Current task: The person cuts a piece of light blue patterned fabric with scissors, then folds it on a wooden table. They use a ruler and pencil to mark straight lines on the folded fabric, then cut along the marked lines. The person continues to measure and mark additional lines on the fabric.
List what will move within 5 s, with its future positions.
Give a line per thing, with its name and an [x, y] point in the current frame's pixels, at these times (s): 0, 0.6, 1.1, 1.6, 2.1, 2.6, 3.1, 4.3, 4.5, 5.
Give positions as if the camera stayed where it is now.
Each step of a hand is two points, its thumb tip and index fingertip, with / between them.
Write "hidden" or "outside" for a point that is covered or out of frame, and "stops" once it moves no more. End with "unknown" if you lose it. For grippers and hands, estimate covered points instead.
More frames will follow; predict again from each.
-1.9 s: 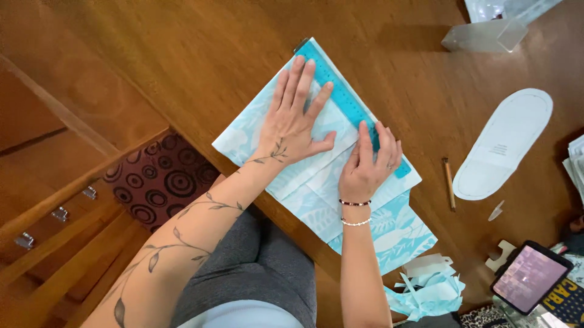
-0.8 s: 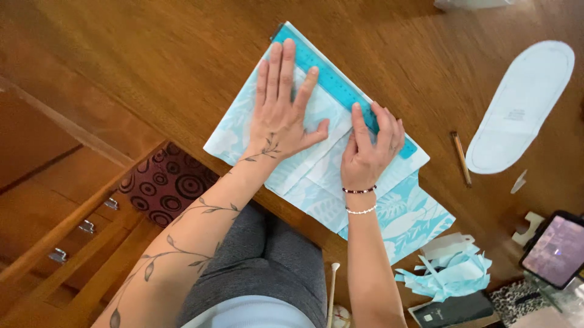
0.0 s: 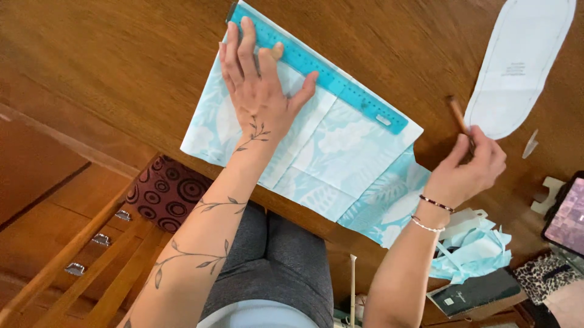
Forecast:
translucent blue ruler: [317, 70] [317, 70] [317, 70] [317, 70] [317, 70] [317, 70] [316, 71] [318, 81] [275, 110] [244, 161]
orange pen with black ends: [462, 123] [414, 124] [383, 102] [381, 101] [381, 101] [383, 105] [351, 121] [345, 133] [316, 187] [276, 207]
left hand: [316, 70]/[278, 55] [318, 70]/[278, 54] [318, 71]/[278, 54] [318, 72]/[278, 54] [318, 72]/[277, 53] [318, 71]/[278, 53] [305, 81]/[278, 53] [266, 176]/[194, 137] [265, 177]/[191, 139] [266, 184]/[192, 145]
right hand: [469, 134]/[475, 128] [382, 94]/[395, 99] [351, 84]/[353, 86] [351, 86]/[351, 86] [351, 84]/[351, 85] [361, 85]/[352, 84] [341, 98]/[343, 83] [338, 107]/[348, 100] [304, 152]/[307, 142] [268, 184]/[265, 171]

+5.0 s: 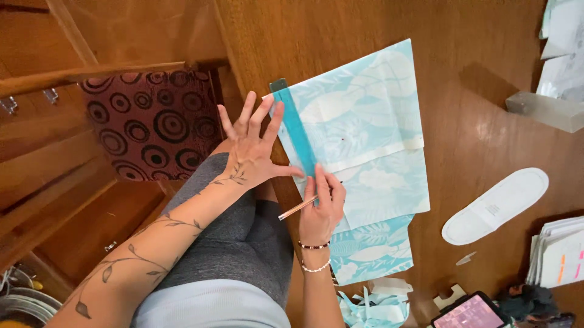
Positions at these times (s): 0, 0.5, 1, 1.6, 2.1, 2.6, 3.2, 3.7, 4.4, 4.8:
orange pen with black ends: [310, 200] [309, 199] [313, 199] [313, 196] [312, 196] [352, 221] [342, 204] stops
left hand: [308, 176]/[283, 104] [307, 172]/[288, 107] [309, 168]/[289, 110] [309, 165]/[286, 111] [308, 165]/[288, 110] [307, 165]/[288, 109] [311, 166]/[286, 108] stops
right hand: [311, 178]/[319, 166] [309, 180]/[315, 168] [309, 180]/[322, 163] [302, 180]/[321, 163] [302, 179]/[321, 163] [365, 217]/[342, 198] [324, 179]/[326, 182] stops

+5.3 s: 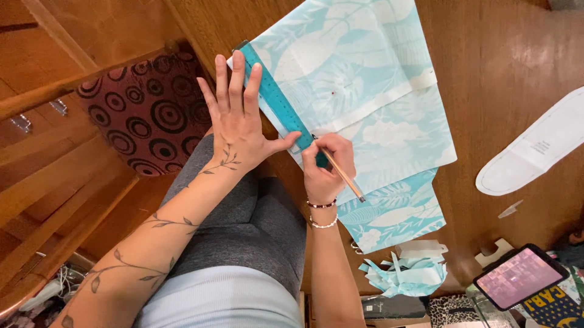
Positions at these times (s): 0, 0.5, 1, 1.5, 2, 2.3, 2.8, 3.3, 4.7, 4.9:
translucent blue ruler: [290, 118] [290, 118] [290, 118] [290, 118] [298, 134] [297, 136] [293, 124] [346, 113] stops
orange pen with black ends: [339, 168] [338, 168] [336, 169] [338, 184] [324, 188] [319, 186] [303, 192] [264, 175] [268, 174] [270, 180]
left hand: [306, 129]/[256, 67] [306, 130]/[257, 67] [305, 130]/[257, 67] [303, 131]/[260, 68] [309, 119]/[315, 90] [330, 115]/[367, 92] [397, 108]/[404, 78] [398, 87]/[427, 61] [333, 140]/[417, 84] [319, 150]/[417, 88]
right hand: [318, 144]/[316, 143] [316, 144]/[315, 144] [316, 144]/[315, 144] [334, 154]/[322, 155] [314, 168]/[326, 159] [310, 169]/[326, 158] [306, 178]/[313, 179] [286, 158]/[303, 155] [270, 158]/[290, 154] [273, 163]/[294, 162]

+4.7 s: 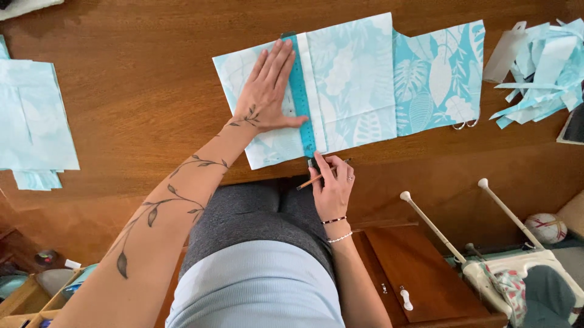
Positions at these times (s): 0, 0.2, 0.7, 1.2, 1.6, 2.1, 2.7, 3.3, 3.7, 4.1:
orange pen with black ends: [323, 175] [328, 175] [329, 174] [330, 174] [330, 173] [329, 173] [328, 174] [333, 85] [311, 62] [322, 95]
left hand: [314, 121]/[294, 51] [315, 134]/[296, 52] [316, 136]/[296, 52] [316, 136]/[296, 52] [316, 136]/[296, 53] [316, 136]/[296, 51] [315, 137]/[294, 53] [313, 136]/[294, 52] [309, 134]/[293, 51] [310, 132]/[293, 51]
right hand: [313, 168]/[316, 153] [318, 168]/[323, 153] [319, 168]/[322, 153] [319, 167]/[322, 154] [318, 167]/[321, 153] [318, 167]/[321, 153] [317, 168]/[320, 154] [325, 83]/[327, 79] [308, 61]/[304, 58] [317, 94]/[315, 93]

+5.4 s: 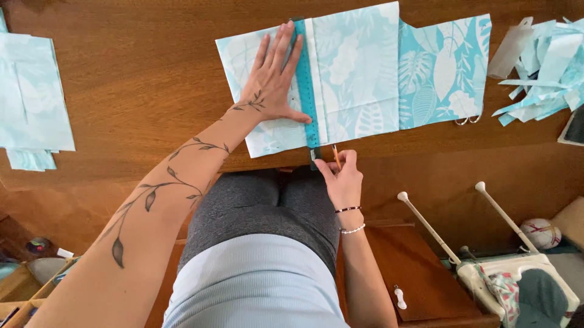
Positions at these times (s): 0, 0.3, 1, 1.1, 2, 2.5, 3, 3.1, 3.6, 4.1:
translucent blue ruler: [307, 96] [327, 87] [390, 60] [390, 56] [390, 56] [391, 52] stops
orange pen with black ends: [338, 161] [357, 166] [381, 129] [374, 126] [374, 104] [388, 111] [394, 109] stops
right hand: [318, 162]/[336, 161] [336, 161]/[343, 154] [375, 130]/[379, 120] [368, 131]/[371, 119] [366, 113]/[374, 104] [367, 121]/[387, 111] [371, 119]/[389, 110] stops

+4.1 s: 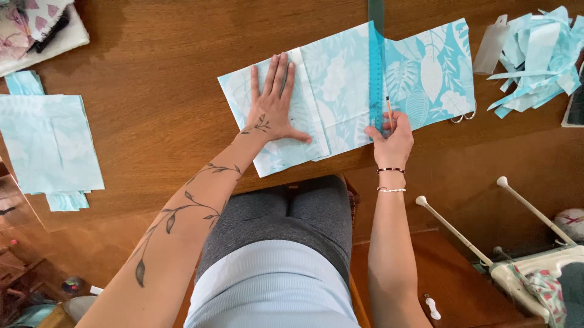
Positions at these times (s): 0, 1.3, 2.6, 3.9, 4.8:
orange pen with black ends: [391, 115] [333, 156] [353, 158] [415, 62] [411, 65]
left hand: [314, 143]/[292, 64] [315, 141]/[293, 63] [317, 145]/[293, 65] [312, 143]/[298, 64] [321, 51]/[323, 23]
right hand: [369, 129]/[385, 118] [316, 157]/[324, 158] [334, 155]/[346, 168] [406, 77]/[411, 65] [352, 40]/[342, 34]

